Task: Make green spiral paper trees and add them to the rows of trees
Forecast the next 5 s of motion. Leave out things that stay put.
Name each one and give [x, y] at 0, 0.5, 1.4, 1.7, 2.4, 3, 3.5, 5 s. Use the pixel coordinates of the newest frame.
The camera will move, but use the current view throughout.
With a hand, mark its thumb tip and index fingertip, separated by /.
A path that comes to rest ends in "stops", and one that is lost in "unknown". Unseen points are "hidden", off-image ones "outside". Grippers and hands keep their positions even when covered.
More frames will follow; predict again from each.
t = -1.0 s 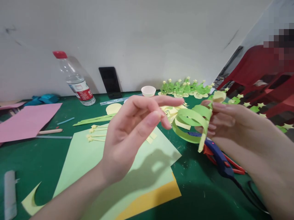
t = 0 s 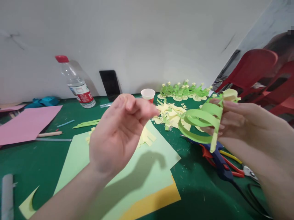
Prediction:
green spiral paper tree with yellow star stem: [204, 121] [208, 121] [188, 121] [187, 123] [208, 112] [212, 117] [214, 117] [215, 103]
left hand: [133, 97]/[132, 120] [162, 120]/[158, 125] [172, 130]/[185, 135] [180, 136]/[183, 141] [160, 120]/[161, 131] [167, 135]/[170, 126] [170, 128]/[173, 144] [151, 114]/[144, 125]

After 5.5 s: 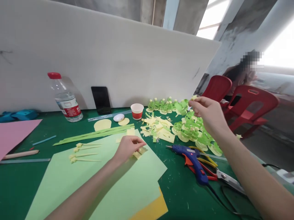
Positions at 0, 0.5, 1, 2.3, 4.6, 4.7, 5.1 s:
green spiral paper tree with yellow star stem: [183, 108] [164, 132] [150, 161] [145, 164] stops
left hand: [146, 142]/[144, 147] [133, 131]/[126, 140] [122, 152]/[115, 165] [123, 154]/[124, 156] [125, 154]/[124, 159] [125, 155]/[124, 160] [117, 154]/[117, 163]
right hand: [187, 104]/[192, 106] [170, 123]/[175, 127] [145, 150]/[150, 153] [177, 121]/[175, 119] [181, 89]/[183, 87] [181, 89]/[183, 87] [136, 117]/[138, 120]

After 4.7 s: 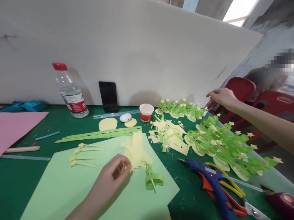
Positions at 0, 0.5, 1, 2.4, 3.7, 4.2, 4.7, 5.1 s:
green spiral paper tree with yellow star stem: [153, 177] [153, 177] [153, 177] [153, 177] [154, 175] [155, 171] [173, 188] [169, 182]
pale yellow paper disc: [130, 122] [130, 122] [130, 122] [132, 122] outside outside outside [147, 218]
left hand: [131, 166]/[129, 171] [122, 166]/[121, 176] [124, 168]/[117, 187] [125, 172]/[127, 176] [121, 170]/[128, 168] outside outside outside/[153, 207]
right hand: [203, 91]/[205, 89] [146, 122]/[148, 125] [130, 130]/[130, 125] [133, 126]/[134, 121] [150, 170]/[151, 167] [144, 166]/[145, 160] [172, 193]/[175, 186] [175, 188]/[177, 181]

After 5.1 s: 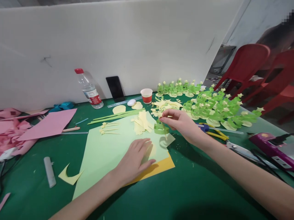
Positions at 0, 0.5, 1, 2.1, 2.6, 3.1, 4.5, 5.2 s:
green spiral paper tree with yellow star stem: [161, 127] [148, 132] [146, 140] [149, 140] [150, 146] stops
blue hot glue gun: [203, 128] [203, 128] [203, 128] [198, 133] [194, 133] [174, 141] [173, 144] [160, 146]
left hand: [155, 157]/[154, 145] [149, 135]/[146, 129] [150, 139]/[149, 138] [148, 138]/[146, 140] [151, 142]/[150, 145] [148, 143]/[148, 145] [147, 142]/[148, 143] [147, 142]/[148, 143]
right hand: [157, 118]/[162, 120] [151, 132]/[152, 132] [149, 138]/[147, 140] [200, 140]/[207, 143] [198, 145]/[202, 143] [177, 156]/[182, 141] [180, 153]/[182, 144] [176, 150]/[180, 147]

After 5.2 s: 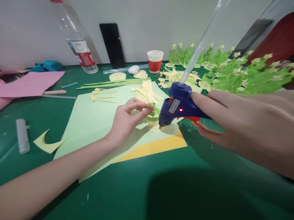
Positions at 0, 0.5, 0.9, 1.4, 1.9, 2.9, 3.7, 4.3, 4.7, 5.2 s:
green spiral paper tree with yellow star stem: [153, 113] [154, 111] [161, 112] [161, 114] [161, 114] [160, 115] [161, 115] [161, 114] [161, 115] [160, 116]
blue hot glue gun: [181, 106] [245, 87] [248, 98] [249, 99] [243, 110] stops
left hand: [153, 110]/[153, 110] [151, 108]/[151, 110] [159, 110]/[156, 115] [158, 112]/[158, 114] [158, 112]/[158, 114] [158, 113]/[159, 114] [158, 114]/[161, 116] [158, 114]/[159, 117] [160, 113]/[160, 118] [160, 113]/[161, 118]
right hand: [204, 119]/[207, 118] [227, 113]/[252, 102] [231, 111]/[260, 116] [231, 112]/[260, 117] [233, 111]/[247, 107] [167, 151]/[157, 135] [167, 151]/[157, 135] [168, 148]/[160, 136] [177, 115]/[170, 116] [161, 109]/[158, 112]

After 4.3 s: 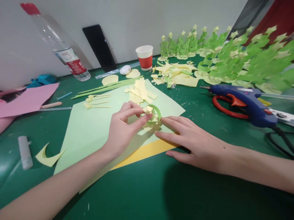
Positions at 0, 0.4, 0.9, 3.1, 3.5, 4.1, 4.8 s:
right hand: [165, 149]/[156, 137] [167, 115]/[161, 117] [151, 110]/[149, 114] unknown

